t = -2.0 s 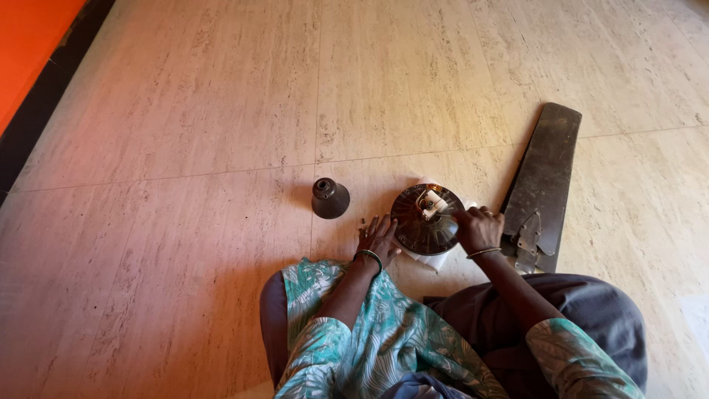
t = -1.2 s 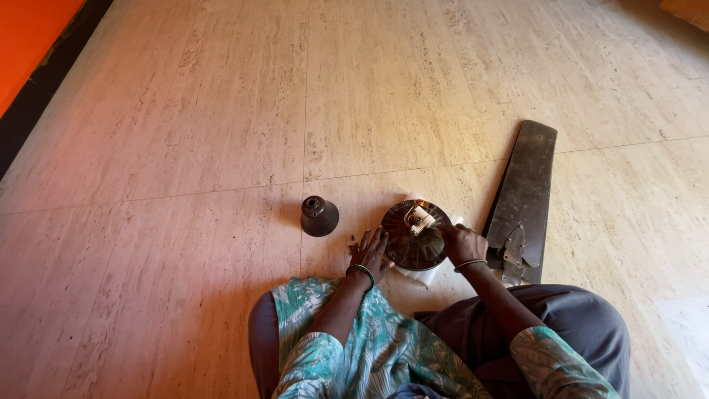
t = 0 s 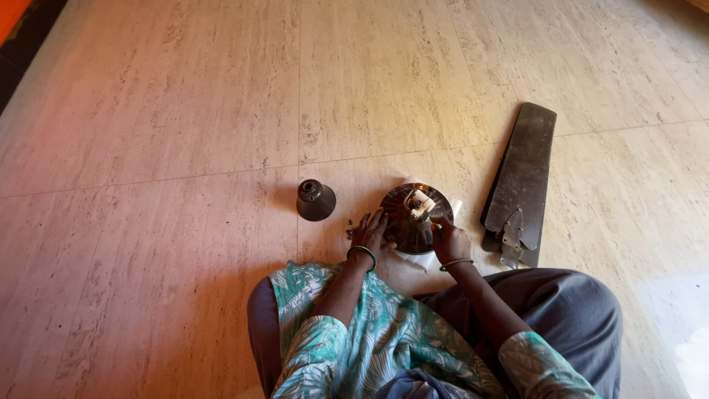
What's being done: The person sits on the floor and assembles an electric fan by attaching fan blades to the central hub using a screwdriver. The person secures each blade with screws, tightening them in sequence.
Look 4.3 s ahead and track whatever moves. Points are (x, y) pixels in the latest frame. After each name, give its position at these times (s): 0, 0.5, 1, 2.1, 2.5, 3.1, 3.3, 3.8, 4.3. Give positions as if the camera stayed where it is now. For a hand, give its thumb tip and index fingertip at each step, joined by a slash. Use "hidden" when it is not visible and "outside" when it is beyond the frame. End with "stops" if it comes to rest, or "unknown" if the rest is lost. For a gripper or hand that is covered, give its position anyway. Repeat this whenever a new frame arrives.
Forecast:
yellow-handled screwdriver: (435, 225) (432, 230) (429, 236) (438, 226) (442, 217) (438, 216) (437, 234) (441, 240) (442, 231)
left hand: (393, 247)/(385, 214) (393, 246)/(386, 213) (394, 247)/(383, 214) (407, 261)/(409, 243) (404, 258)/(406, 244) (407, 264)/(406, 245) (408, 264)/(407, 243) (412, 265)/(413, 226) (409, 271)/(426, 239)

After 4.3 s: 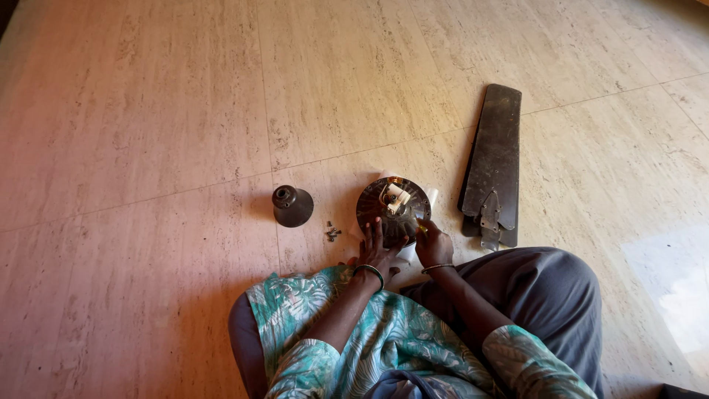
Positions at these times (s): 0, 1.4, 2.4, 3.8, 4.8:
left hand: (394, 273)/(408, 238) (400, 269)/(409, 237) (397, 274)/(407, 240) (394, 266)/(381, 218) (391, 266)/(377, 220)
right hand: (417, 229)/(419, 222) (421, 238)/(424, 229) (433, 234)/(434, 225) (427, 229)/(425, 221) (423, 222)/(422, 216)

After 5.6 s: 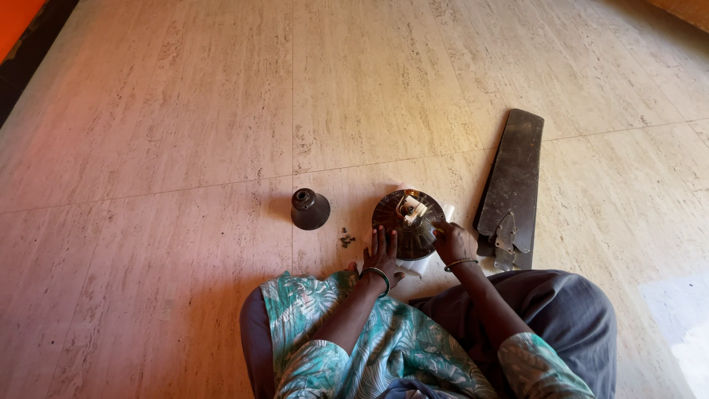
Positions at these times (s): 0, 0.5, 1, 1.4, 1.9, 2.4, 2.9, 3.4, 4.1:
left hand: (403, 276)/(392, 230) (402, 277)/(390, 231) (402, 277)/(392, 230) (402, 278)/(392, 231) (398, 273)/(378, 230) stops
right hand: (434, 231)/(433, 223) (435, 232)/(432, 224) (435, 241)/(433, 233) (428, 239)/(424, 230) (426, 246)/(421, 237) (420, 246)/(415, 237) (415, 245)/(410, 234) stops

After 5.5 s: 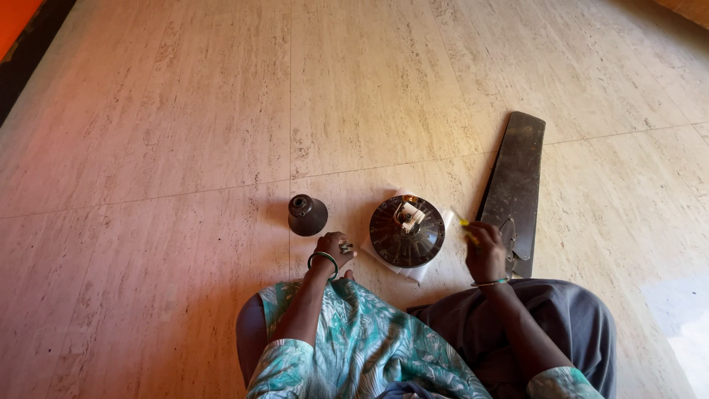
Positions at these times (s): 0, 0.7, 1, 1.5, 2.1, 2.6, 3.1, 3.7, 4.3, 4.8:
yellow-handled screwdriver: (465, 226) (419, 265) (419, 262) (481, 220) (473, 226) (468, 225) (457, 225) (447, 233) (465, 224) (455, 227)
left hand: (354, 255)/(344, 239) (407, 279)/(407, 268) (403, 279)/(401, 275) (396, 274)/(396, 271) (394, 281)/(394, 265) (395, 279)/(394, 260) (395, 280)/(398, 258) (394, 269)/(392, 245) (391, 268)/(384, 239) (393, 269)/(376, 236)
right hand: (465, 234)/(463, 226) (425, 262)/(425, 249) (427, 259)/(425, 246) (486, 221)/(495, 212) (476, 221)/(495, 210) (471, 222)/(480, 219) (458, 228)/(463, 219) (457, 229)/(461, 225) (470, 221)/(477, 217) (468, 219)/(472, 216)

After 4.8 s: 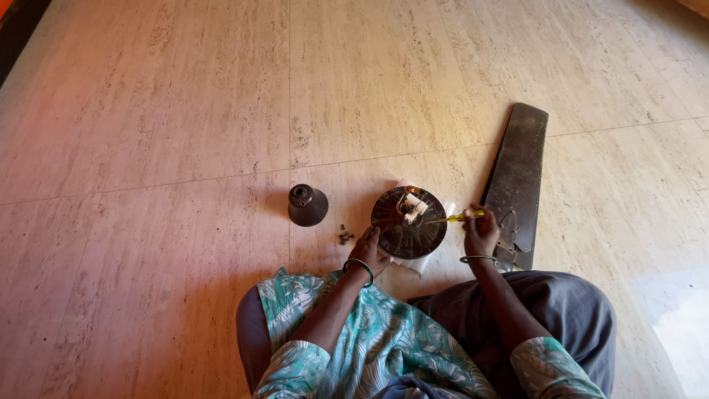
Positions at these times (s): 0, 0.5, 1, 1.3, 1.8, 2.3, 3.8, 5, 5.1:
yellow-handled screwdriver: (455, 218) (468, 209) (441, 224) (454, 221) (443, 226) (464, 227) (436, 251) (428, 252) (408, 273)
left hand: (392, 260)/(375, 226) (390, 258)/(375, 226) (387, 256)/(375, 227) (387, 257)/(375, 228) (388, 262)/(381, 235) (389, 270)/(386, 259) (388, 262)/(384, 232) (384, 262)/(381, 231) (380, 256)/(374, 227)
right hand: (468, 210)/(473, 207) (476, 207)/(479, 203) (457, 215)/(461, 206) (465, 212)/(471, 204) (455, 219)/(461, 207) (467, 218)/(473, 206) (434, 260)/(440, 244) (425, 260)/(422, 243) (416, 277)/(411, 262)

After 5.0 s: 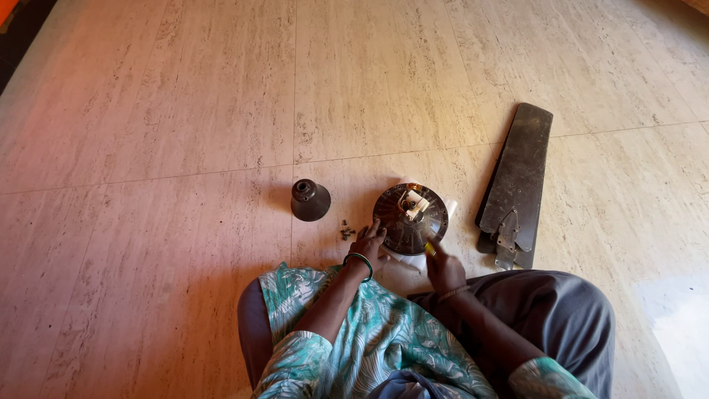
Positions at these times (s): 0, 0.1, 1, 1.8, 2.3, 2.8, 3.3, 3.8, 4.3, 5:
yellow-handled screwdriver: (430, 249) (410, 270) (483, 224) (471, 227) (466, 225) (463, 230) (421, 264) (419, 268) (411, 255) (530, 213)
dark cone-shaped fan canopy: (310, 201) (310, 201) (310, 201) (314, 206) (355, 188) (384, 247) (394, 236) (403, 245) (406, 247) (371, 214)
left hand: (386, 259)/(383, 229) (382, 253)/(376, 225) (307, 214)/(291, 191) (310, 212)/(301, 193) (342, 203)/(332, 199) (354, 221)/(371, 222) (362, 220)/(367, 224) (378, 222)/(377, 234) (380, 227)/(384, 229) (339, 215)/(353, 212)
right hand: (426, 257)/(424, 241) (418, 275)/(413, 260) (483, 227)/(484, 221) (470, 229)/(474, 223) (465, 228)/(466, 220) (461, 232)/(464, 220) (425, 271)/(422, 259) (415, 273)/(414, 252) (416, 266)/(415, 253) (535, 216)/(540, 210)

